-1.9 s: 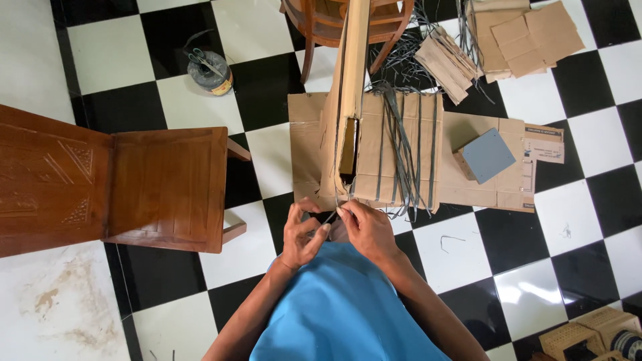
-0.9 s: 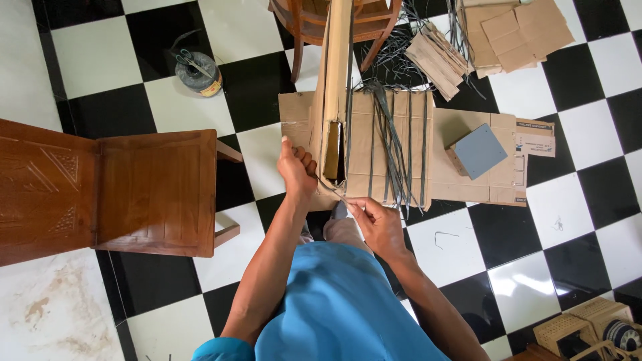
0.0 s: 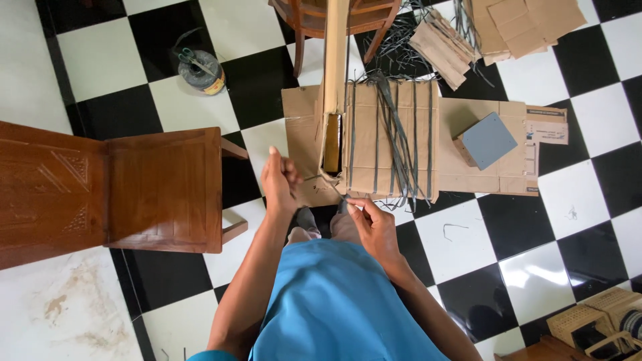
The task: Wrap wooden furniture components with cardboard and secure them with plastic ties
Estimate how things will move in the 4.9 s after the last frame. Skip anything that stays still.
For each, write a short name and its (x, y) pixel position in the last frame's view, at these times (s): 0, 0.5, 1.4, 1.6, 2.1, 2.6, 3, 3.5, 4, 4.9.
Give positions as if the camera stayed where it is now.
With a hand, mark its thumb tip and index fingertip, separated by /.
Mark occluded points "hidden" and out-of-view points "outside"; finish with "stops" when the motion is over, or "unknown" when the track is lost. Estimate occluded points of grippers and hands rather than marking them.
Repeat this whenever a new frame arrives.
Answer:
grey plastic tie: (329, 185) (330, 187) (325, 187) (326, 188) (319, 195) (320, 186) (328, 186) (323, 180) (325, 179) (329, 190)
left hand: (270, 148)/(279, 167) (303, 180)/(300, 189) (320, 195)/(316, 195) (315, 190)/(313, 194) (323, 202)/(322, 208) (316, 185)/(319, 190) (325, 182)/(326, 186) (325, 184)/(327, 189) (324, 191)/(327, 184) (309, 173)/(314, 171)
right hand: (350, 207)/(344, 201) (336, 200)/(338, 201) (324, 191)/(324, 190) (326, 192)/(326, 190) (332, 193)/(328, 190) (328, 191)/(325, 192) (331, 191)/(331, 191) (336, 190)/(329, 186) (331, 196)/(324, 189) (339, 202)/(334, 200)

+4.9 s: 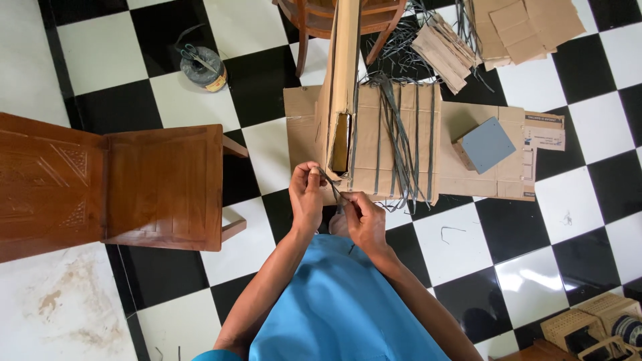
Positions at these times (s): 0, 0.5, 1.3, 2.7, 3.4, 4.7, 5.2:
grey plastic tie: (334, 187) (336, 187) (334, 190) (396, 73) stops
grey plastic tie: hidden hidden hidden hidden (396, 123) (403, 70) outside
left hand: (314, 170)/(319, 167) (329, 192)/(320, 175) (328, 196)/(326, 190) (325, 233)/(320, 235) (359, 216)/(358, 216) (293, 160)/(295, 164) (358, 17)/outside
right hand: (343, 200)/(339, 197) (341, 197)/(339, 197) (350, 224)/(347, 216) (394, 201)/(392, 198) (408, 149)/(405, 142) (402, 79)/(403, 95) outside/(366, 1)

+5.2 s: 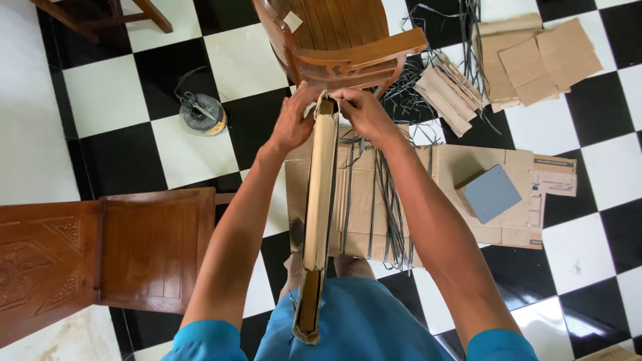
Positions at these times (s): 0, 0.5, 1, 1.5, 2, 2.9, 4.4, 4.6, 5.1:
grey plastic tie: (326, 93) (343, 112) (348, 166) (348, 182) (363, 192) (341, 231) (331, 266) (332, 268) (330, 259)
left hand: (321, 105)/(323, 87) (279, 149)/(281, 157) (289, 221)/(295, 222) (322, 257)/(294, 233) (310, 246)/(317, 249) (318, 259)/(318, 251) (340, 258)/(336, 269) (341, 257)/(341, 253) (342, 263)/(344, 260)
right hand: (337, 98)/(324, 100) (380, 122)/(380, 128) (365, 209)/(355, 209) (360, 246)/(347, 240) (368, 243)/(359, 242) (326, 260)/(331, 262) (329, 278)/(336, 276) (336, 276)/(339, 273) (329, 253)/(336, 250)

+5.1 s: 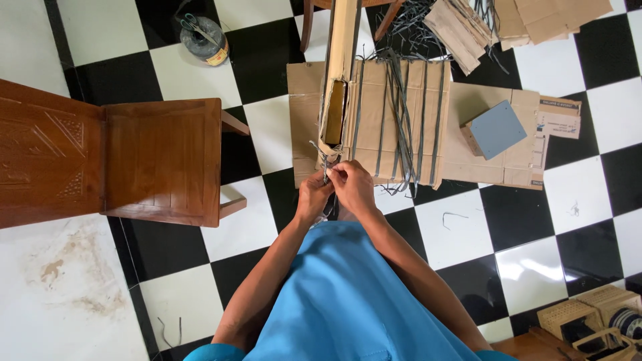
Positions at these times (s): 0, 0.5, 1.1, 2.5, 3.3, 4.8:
grey plastic tie: (328, 176) (332, 177) (331, 175) (325, 174) (327, 171) (333, 163)
left hand: (341, 178)/(342, 175) (328, 176)/(334, 170) (327, 183)/(328, 178) (319, 168)/(323, 167) (326, 175)/(323, 172) (316, 148)/(308, 163)
right hand: (327, 171)/(334, 170) (334, 175)/(336, 170) (339, 172)/(331, 166) (328, 169)/(333, 174) (333, 172)/(329, 170) (349, 170)/(344, 166)

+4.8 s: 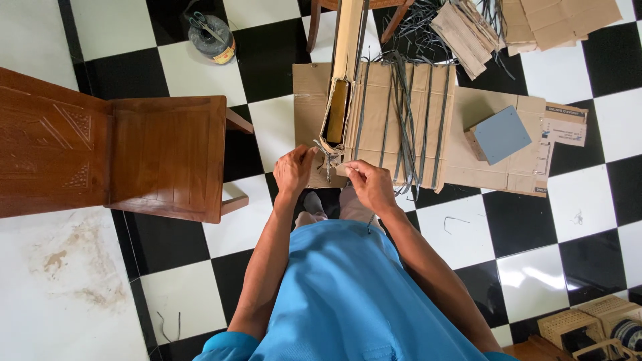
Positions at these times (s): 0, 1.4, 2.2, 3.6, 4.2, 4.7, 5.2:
left hand: (316, 150)/(307, 165) (314, 144)/(311, 158) (335, 178)/(330, 193) (332, 167)/(333, 165) (323, 151)/(325, 155) (317, 144)/(321, 148) (317, 145)/(320, 148)
right hand: (348, 173)/(343, 169) (342, 166)/(341, 164) (329, 171)/(327, 162) (341, 167)/(336, 160) (332, 167)/(331, 163) (338, 181)/(336, 183) (337, 183)/(336, 186)

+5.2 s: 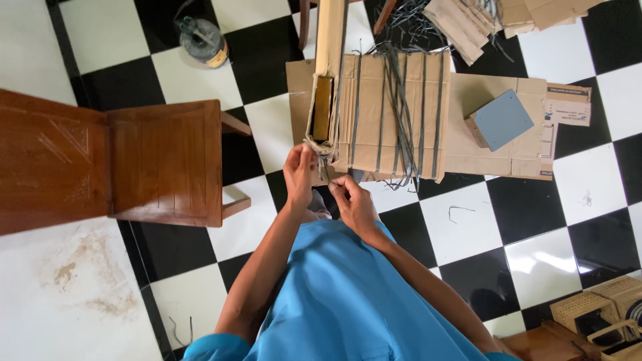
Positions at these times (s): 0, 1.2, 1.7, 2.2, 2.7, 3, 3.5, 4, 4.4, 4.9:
grey plastic tie: (325, 173) (326, 175) (324, 176) (325, 175) (332, 177) (336, 182) (341, 184) (328, 165) stops
left hand: (311, 146)/(314, 149) (320, 157)/(324, 155) (325, 155)/(324, 162) (333, 157)/(330, 165) (328, 166)/(325, 170) (327, 164)/(322, 165) (326, 163)/(321, 163) (321, 164)/(319, 161) (327, 164)/(315, 153) (332, 165)/(322, 157)
right hand: (332, 184)/(331, 187) (332, 183)/(331, 183) (329, 186)/(328, 186) (328, 185)/(327, 185) (342, 191)/(338, 185) (356, 202)/(356, 195) (364, 209)/(362, 205) (350, 177)/(350, 165) (339, 160)/(341, 139) (335, 156)/(340, 150)

